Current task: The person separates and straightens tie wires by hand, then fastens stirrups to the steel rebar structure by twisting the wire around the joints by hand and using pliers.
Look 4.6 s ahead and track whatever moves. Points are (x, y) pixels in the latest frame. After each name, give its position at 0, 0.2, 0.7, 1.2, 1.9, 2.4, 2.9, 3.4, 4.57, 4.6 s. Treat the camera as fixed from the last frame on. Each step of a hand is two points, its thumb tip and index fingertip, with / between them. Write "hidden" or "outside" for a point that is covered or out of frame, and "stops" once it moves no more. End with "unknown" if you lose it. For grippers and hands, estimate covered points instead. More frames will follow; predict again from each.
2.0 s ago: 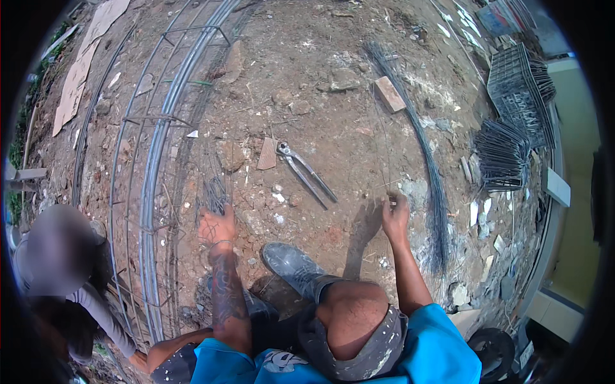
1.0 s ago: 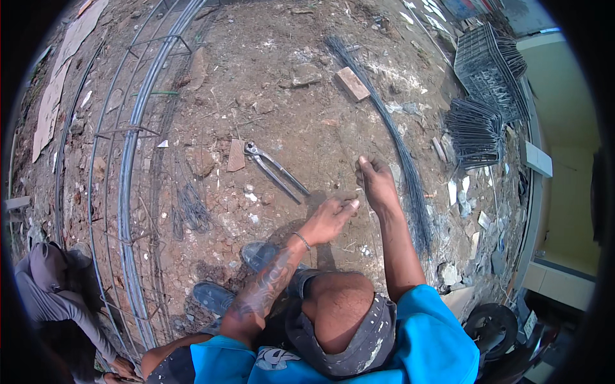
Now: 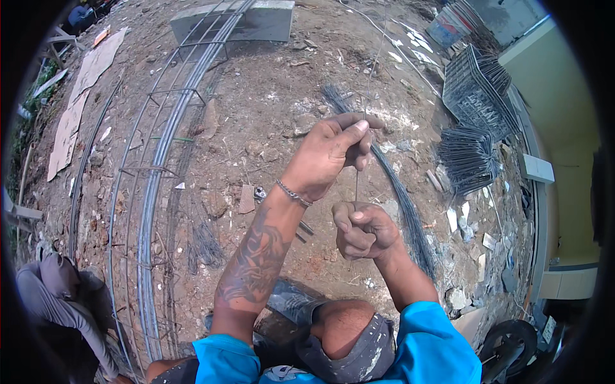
thin tie wire: (357, 178) (344, 148) (385, 150) (342, 151) (351, 177) (314, 171) (276, 188) (304, 200) (316, 228) (315, 230)
left hand: (362, 122)/(378, 128) (323, 99)/(346, 104) (356, 141)/(369, 157) (346, 134)/(345, 154) (345, 168)/(350, 188) (299, 171)/(320, 172) (298, 191)/(299, 200) (313, 241)/(305, 224) (306, 239)/(302, 239) (304, 239)/(300, 239)
right hand: (360, 210)/(346, 230) (394, 197)/(386, 212) (429, 156)/(423, 144) (337, 220)/(317, 237) (380, 181)/(368, 186) (384, 165)/(376, 170) (308, 186)/(307, 194) (300, 209)/(299, 228) (291, 230)/(298, 223) (289, 231)/(297, 224)

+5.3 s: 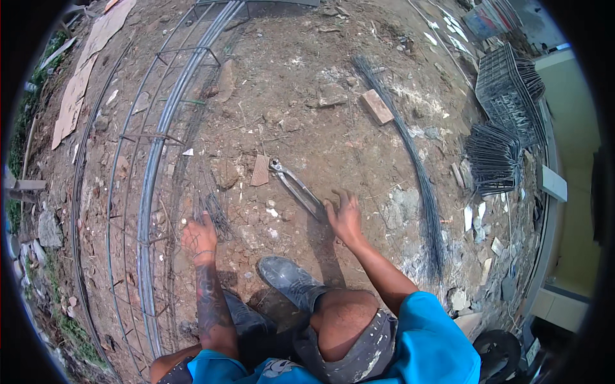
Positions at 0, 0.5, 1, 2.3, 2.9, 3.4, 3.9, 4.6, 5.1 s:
thin tie wire: hidden hidden (328, 220) (357, 133) (427, 183) (396, 165) (382, 174) (404, 182) (371, 190)
left hand: (205, 211)/(195, 223) (286, 207)/(274, 197) (333, 164)/(339, 168) (322, 65)/(340, 67) (408, 159)/(415, 171) (405, 149)/(393, 160) (398, 154)/(388, 167) (363, 156)/(378, 174) (374, 147)/(365, 176)
right hand: (327, 206)/(335, 194) (385, 210)/(388, 208) (328, 204)/(321, 203) (427, 204)/(411, 235) (483, 202)/(489, 190) (404, 180)/(378, 178) (383, 180)/(362, 187) (467, 171)/(476, 147) (364, 209)/(351, 222)

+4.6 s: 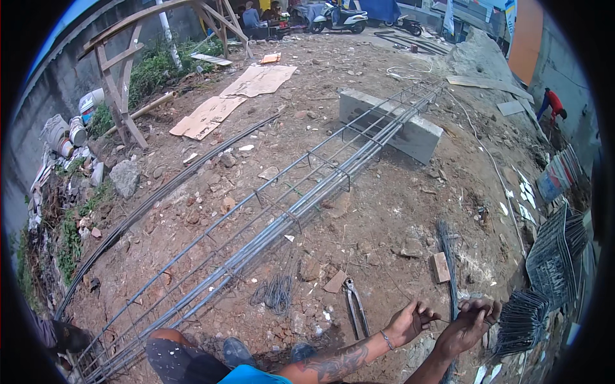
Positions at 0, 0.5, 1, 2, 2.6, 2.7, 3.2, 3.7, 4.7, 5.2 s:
steel pliers: (356, 306) (356, 306) (356, 306) (356, 306) (356, 306) (356, 306) (356, 306) (356, 306) (355, 288) (304, 296)
thin tie wire: (437, 318) (411, 320) (422, 323) (354, 316) (384, 303) (377, 327) (360, 333) (370, 280) hidden hidden
left hand: (416, 296)/(421, 311) (426, 291)/(412, 309) (402, 315)/(414, 323) (366, 338)/(363, 324) (363, 338)/(369, 322) (367, 338)/(372, 324) (360, 336)/(359, 330) (362, 304)/(353, 292) unknown
right hand: (481, 313)/(491, 297) (400, 333)/(386, 340) (461, 315)/(462, 308) (362, 316)/(351, 324) (366, 334)/(373, 331) (371, 333)/(378, 330) (366, 329)/(369, 327) (339, 315)/(351, 313) (384, 282)/(390, 280) (310, 307)/(330, 308)

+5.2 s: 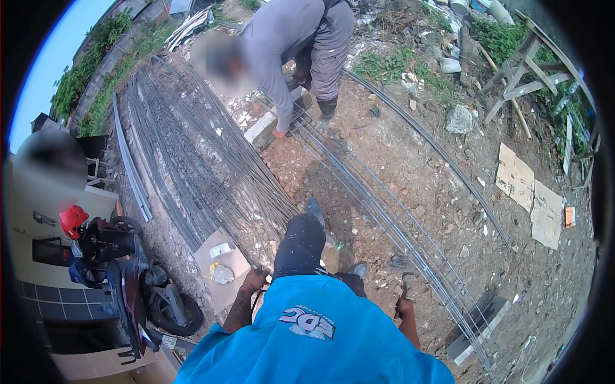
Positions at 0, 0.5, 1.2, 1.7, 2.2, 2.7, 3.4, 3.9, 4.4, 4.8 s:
steel pliers: (403, 295) (388, 309) (324, 267) (351, 262) (355, 269) (363, 259) stops
thin tie wire: (260, 271) (261, 192) (304, 160) (383, 202) (396, 223) (399, 224) (407, 219) (410, 220) (397, 222) (395, 224)
left hand: (269, 268)/(267, 277) (268, 195)/(263, 202) (305, 163)/(300, 162) (368, 215)/(368, 212) (382, 228)/(382, 223) (383, 225)/(383, 219) (391, 228)/(389, 222) stops
right hand: (400, 297)/(398, 301) (382, 306)/(375, 311) (313, 264)/(315, 271) (343, 262)/(347, 266) (345, 268)/(351, 272) (387, 237)/(412, 241) (385, 233)/(410, 236) (390, 233)/(402, 244) (387, 232)/(384, 230) (388, 233)/(386, 230)

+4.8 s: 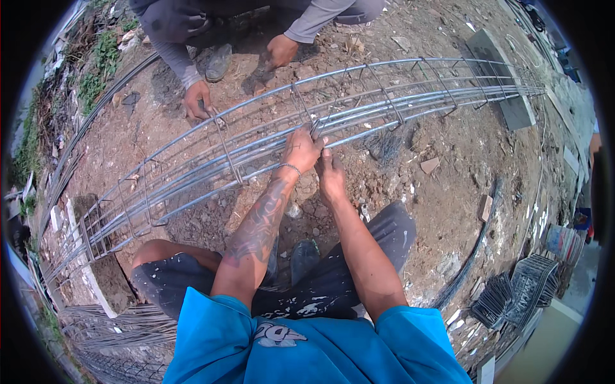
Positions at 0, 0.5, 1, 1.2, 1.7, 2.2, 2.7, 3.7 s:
thin tie wire: (316, 125) (361, 191) hidden hidden hidden hidden hidden hidden
left hand: (329, 137)/(314, 135) (360, 201)/(350, 201) (325, 168)/(319, 153) (317, 141)/(312, 126) (325, 144)/(318, 131) (323, 135)/(317, 134) (322, 161)/(324, 156) (316, 160)/(318, 155)
right hand: (329, 148)/(320, 149) (382, 151)/(392, 135) (386, 169)/(384, 166) (350, 172)/(348, 170) (335, 156)/(332, 155) (323, 156)/(326, 150) stops

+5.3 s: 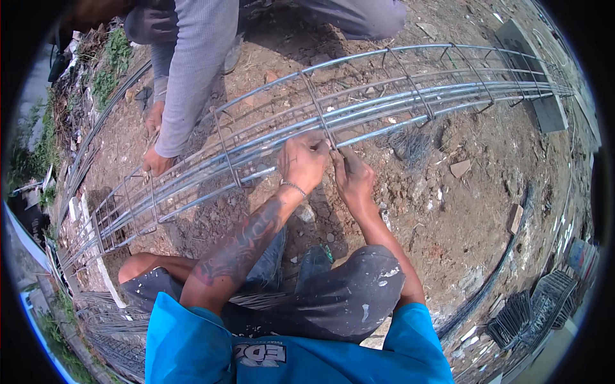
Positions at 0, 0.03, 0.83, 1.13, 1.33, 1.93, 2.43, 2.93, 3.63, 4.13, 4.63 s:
small bunch of folded tie wires: hidden hidden hidden hidden hidden (330, 145) (317, 170) hidden hidden hidden hidden
left hand: (326, 144)/(322, 142) (326, 144)/(322, 141) (323, 151)/(325, 145) (325, 153)/(332, 147) (330, 160)/(337, 153) (331, 155)/(333, 139) (326, 155)/(328, 147) (301, 164)/(316, 146) (337, 131)/(326, 143) (335, 137)/(326, 143) (339, 138)/(338, 150)
right hand: (335, 158)/(339, 148) (336, 158)/(340, 148) (334, 155)/(337, 150) (341, 156)/(340, 152) (357, 168)/(354, 168) (341, 116)/(340, 142) (344, 142)/(332, 153) (337, 153)/(339, 166) (383, 224)/(398, 215) (361, 192)/(373, 173) (378, 174)/(391, 161)

